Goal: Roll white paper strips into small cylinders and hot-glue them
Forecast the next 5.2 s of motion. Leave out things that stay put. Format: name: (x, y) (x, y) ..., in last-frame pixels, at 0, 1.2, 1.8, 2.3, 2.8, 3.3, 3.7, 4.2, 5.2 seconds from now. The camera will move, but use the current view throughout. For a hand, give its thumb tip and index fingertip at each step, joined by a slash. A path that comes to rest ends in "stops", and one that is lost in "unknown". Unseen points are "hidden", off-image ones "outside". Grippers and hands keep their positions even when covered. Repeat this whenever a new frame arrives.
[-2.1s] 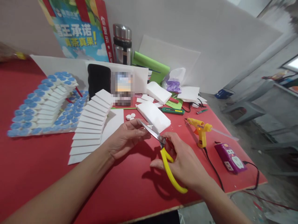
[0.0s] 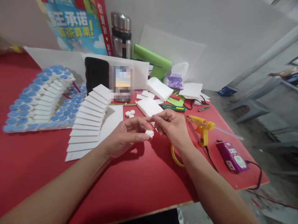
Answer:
small white paper cylinder: (149, 133) (144, 124) (139, 125) (145, 124) (147, 124) (133, 113) (128, 119) (125, 117) hidden
left hand: (152, 137)/(150, 131) (147, 126)/(145, 108) (140, 124)/(143, 115) (146, 125)/(149, 115) (146, 127)/(147, 113) (135, 116)/(133, 103) (130, 118)/(130, 107) (128, 119)/(129, 108) (132, 107)/(150, 115)
right hand: (152, 115)/(156, 121) (150, 122)/(147, 121) (146, 125)/(147, 126) (143, 124)/(147, 127) (145, 123)/(149, 126) (157, 110)/(160, 121) (164, 108)/(166, 118) (157, 112)/(160, 118) (157, 111)/(152, 116)

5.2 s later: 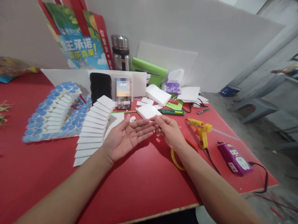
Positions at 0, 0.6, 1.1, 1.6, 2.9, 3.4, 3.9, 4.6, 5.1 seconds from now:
large smartphone in black case: (101, 88) (101, 88) (101, 88) (101, 88) hidden hidden (102, 91) (78, 42) (148, 124)
left hand: (132, 115)/(149, 121) (128, 112)/(150, 117) (133, 116)/(154, 128) (149, 139)/(153, 126) unknown
right hand: (154, 117)/(151, 122) (156, 117)/(154, 126) (149, 126)/(150, 126) (172, 114)/(166, 110) (152, 122)/(155, 130) (151, 122)/(154, 131) (151, 122)/(154, 131) (155, 120)/(152, 124) (155, 117)/(144, 119)

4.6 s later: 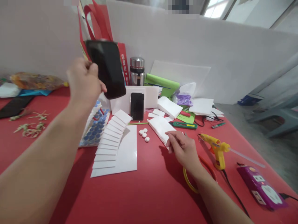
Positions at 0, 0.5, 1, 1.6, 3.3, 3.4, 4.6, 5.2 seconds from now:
large smartphone in black case: (107, 68) (161, 138) (160, 140) (156, 136) (158, 138) (160, 139) (157, 138) (157, 138)
left hand: (100, 65)/(104, 68) (151, 131)/(149, 138) (154, 138)/(152, 129) (150, 135)/(147, 126) (152, 137)/(150, 129) (154, 139)/(152, 131) (150, 137)/(149, 128) (151, 137)/(149, 128)
right hand: (169, 136)/(166, 138) (168, 131)/(158, 134) (167, 135)/(159, 133) (162, 166)/(157, 128) (165, 135)/(161, 136) (162, 137)/(162, 134) (165, 135)/(162, 137) (165, 135)/(159, 134)

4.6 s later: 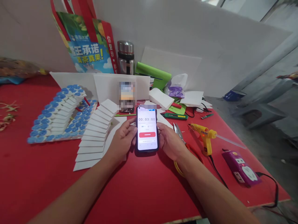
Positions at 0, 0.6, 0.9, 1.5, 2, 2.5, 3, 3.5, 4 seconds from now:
large smartphone in black case: (147, 128) (147, 128) (147, 128) (147, 128) (146, 128) (150, 133) (150, 135) (163, 117) (115, 57)
left hand: (139, 127)/(139, 119) (139, 126)/(139, 119) (139, 127)/(138, 118) (140, 127)/(139, 118) (140, 127)/(139, 118) (142, 129)/(142, 120) (143, 131)/(143, 121) (141, 130)/(144, 125) (143, 133)/(146, 129)
right hand: (154, 124)/(151, 126) (154, 124)/(149, 124) (155, 123)/(147, 123) (156, 123)/(147, 122) (156, 124)/(149, 125) (164, 118)/(162, 124) (164, 119)/(162, 125) (183, 106)/(180, 114) (133, 50)/(129, 56)

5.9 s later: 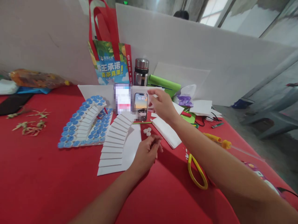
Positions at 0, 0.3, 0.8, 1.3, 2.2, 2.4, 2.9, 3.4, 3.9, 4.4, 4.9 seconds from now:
left hand: (160, 140)/(163, 142) (162, 141)/(161, 151) (172, 153)/(170, 162) (174, 151)/(170, 158) (180, 156)/(176, 159) (180, 155)/(178, 156) (169, 144)/(172, 142) (152, 130)/(155, 128) (149, 136)/(154, 133) (151, 138)/(156, 137) (154, 141)/(160, 140)
right hand: (150, 96)/(146, 95) (181, 129)/(178, 131) (181, 137)/(178, 141) (187, 135)/(186, 139) (181, 149)/(179, 155) (183, 150)/(180, 154) (198, 160)/(189, 145) (156, 175)/(166, 151) (150, 173)/(160, 148) (157, 178)/(170, 152) (173, 176)/(177, 154)

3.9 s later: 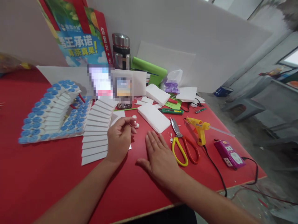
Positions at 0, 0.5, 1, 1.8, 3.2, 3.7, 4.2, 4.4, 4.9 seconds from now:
left hand: (131, 124)/(136, 121) (132, 126)/(138, 125) (136, 129)/(143, 128) (137, 133)/(143, 135) (138, 134)/(143, 134) (138, 134)/(143, 135) (138, 134)/(144, 136) (136, 137)/(142, 139) (136, 134)/(143, 136)
right hand: (133, 160)/(144, 136) (140, 164)/(155, 139) (156, 160)/(160, 140) (155, 164)/(161, 141) (159, 199)/(175, 167) (207, 189)/(196, 170) (250, 206)/(223, 190) (172, 126)/(167, 121) (152, 119)/(155, 120)

